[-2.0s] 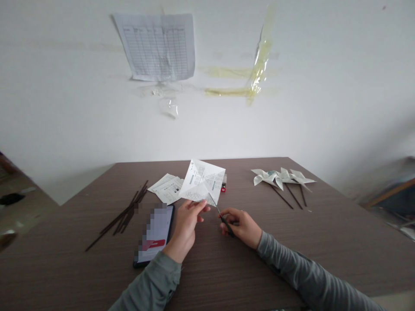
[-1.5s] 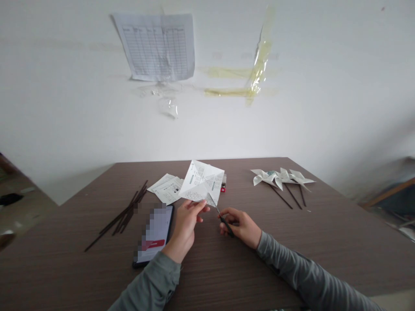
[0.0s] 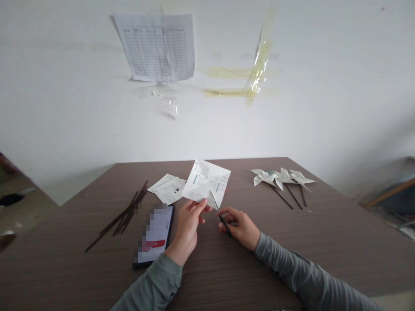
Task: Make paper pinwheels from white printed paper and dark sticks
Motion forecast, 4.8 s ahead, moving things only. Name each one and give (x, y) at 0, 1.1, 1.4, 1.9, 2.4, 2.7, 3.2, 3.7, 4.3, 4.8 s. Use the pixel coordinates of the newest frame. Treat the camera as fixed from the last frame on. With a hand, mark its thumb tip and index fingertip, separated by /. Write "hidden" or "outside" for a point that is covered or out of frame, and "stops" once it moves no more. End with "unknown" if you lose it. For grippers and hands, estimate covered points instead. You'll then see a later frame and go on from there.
creased square of white printed paper: (207, 183) (208, 184) (208, 184) (208, 184) (209, 184) (208, 185) (205, 185) (215, 197) (222, 193) (218, 193)
black-handled scissors: (220, 215) (220, 214) (220, 215) (221, 215) (221, 215) (221, 214) (220, 217) (243, 192) (245, 193) (238, 198)
left hand: (211, 199)/(204, 202) (213, 200)/(205, 203) (212, 200)/(205, 203) (212, 200)/(205, 204) (213, 200)/(205, 204) (212, 200)/(205, 204) (207, 198)/(202, 201) (210, 205)/(208, 203) (215, 207)/(211, 207) (209, 201)/(204, 202)
right hand: (211, 223)/(215, 221) (210, 226)/(217, 219) (209, 227)/(217, 220) (209, 226)/(216, 220) (209, 226)/(216, 221) (209, 226)/(216, 221) (210, 228)/(217, 223) (235, 196)/(238, 191) (233, 196)/(241, 192) (231, 205)/(234, 197)

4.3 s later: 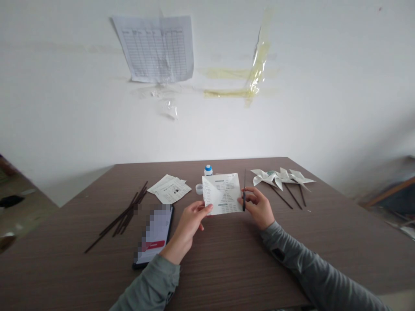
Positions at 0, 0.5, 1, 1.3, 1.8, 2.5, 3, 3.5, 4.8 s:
creased square of white printed paper: (222, 194) (218, 193) (216, 193) (217, 195) (217, 191) (203, 184) (198, 182) stops
black-handled scissors: (244, 194) (238, 198) (235, 200) (235, 199) (236, 199) (229, 214) (221, 224) stops
left hand: (215, 207)/(211, 207) (209, 201)/(204, 202) (219, 208)/(214, 205) (218, 208)/(215, 205) (222, 210)/(216, 210) (210, 201)/(203, 203) (207, 199)/(200, 201) stops
right hand: (233, 197)/(240, 192) (230, 205)/(234, 197) (227, 206)/(232, 199) (226, 204)/(232, 198) (226, 202)/(233, 197) (219, 217)/(223, 217) (211, 235)/(218, 231) stops

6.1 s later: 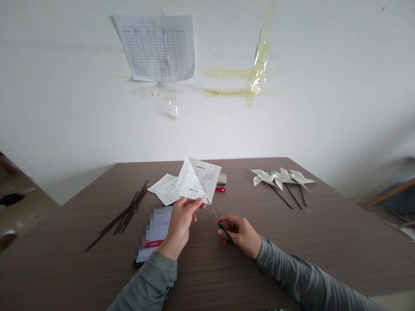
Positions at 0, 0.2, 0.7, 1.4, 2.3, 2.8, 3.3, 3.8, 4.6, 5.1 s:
creased square of white printed paper: (198, 180) (198, 180) (198, 180) (201, 181) (201, 180) (203, 182) (203, 182) (202, 183) (206, 185) (205, 186)
left hand: (206, 198)/(199, 200) (206, 198)/(199, 201) (206, 198)/(199, 201) (208, 199)/(200, 202) (209, 199)/(200, 202) (210, 201)/(201, 205) (210, 201)/(202, 205) (211, 201)/(201, 205) (214, 203)/(203, 207) (214, 203)/(202, 207)

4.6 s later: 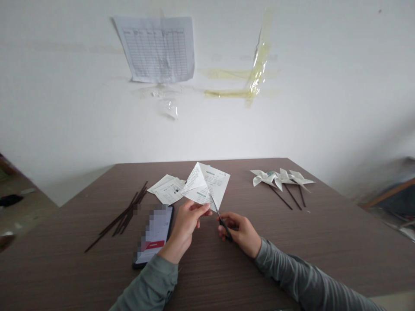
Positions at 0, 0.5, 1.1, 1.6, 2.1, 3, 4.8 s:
left hand: (214, 204)/(204, 208) (215, 204)/(203, 208) (211, 200)/(204, 204) (211, 200)/(206, 205) (213, 201)/(206, 205) (214, 202)/(206, 208) (205, 199)/(200, 204)

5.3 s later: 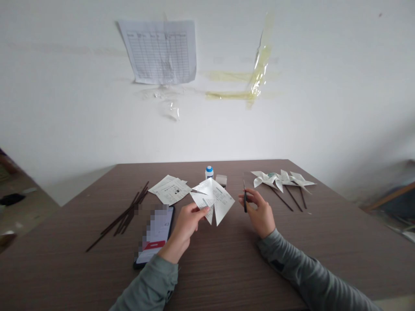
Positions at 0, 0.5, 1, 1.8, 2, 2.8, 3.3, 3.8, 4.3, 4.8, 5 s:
creased square of white printed paper: (213, 199) (222, 208) (223, 202) (219, 198) (218, 198) (218, 195) (216, 193) (204, 186) (198, 183) (195, 182) (195, 182)
black-handled scissors: (245, 196) (239, 207) (243, 202) (239, 204) (238, 204) (237, 201) (238, 202) (229, 210) (224, 219) (223, 223) (222, 223)
left hand: (212, 208)/(209, 209) (219, 214)/(216, 216) (222, 214)/(217, 212) (215, 206)/(210, 207) (219, 211)/(215, 208) (220, 213)/(216, 212) (217, 211)/(212, 210) (210, 202)/(202, 205) (206, 199)/(198, 203) (204, 197)/(195, 200) (204, 197)/(194, 201)
right hand: (238, 197)/(241, 193) (230, 208)/(235, 201) (230, 203)/(240, 198) (227, 207)/(236, 201) (226, 207)/(235, 202) (224, 205)/(235, 200) (225, 204)/(234, 201) (221, 211)/(223, 212) (216, 226)/(219, 225) (213, 237)/(218, 230) (213, 236)/(218, 231)

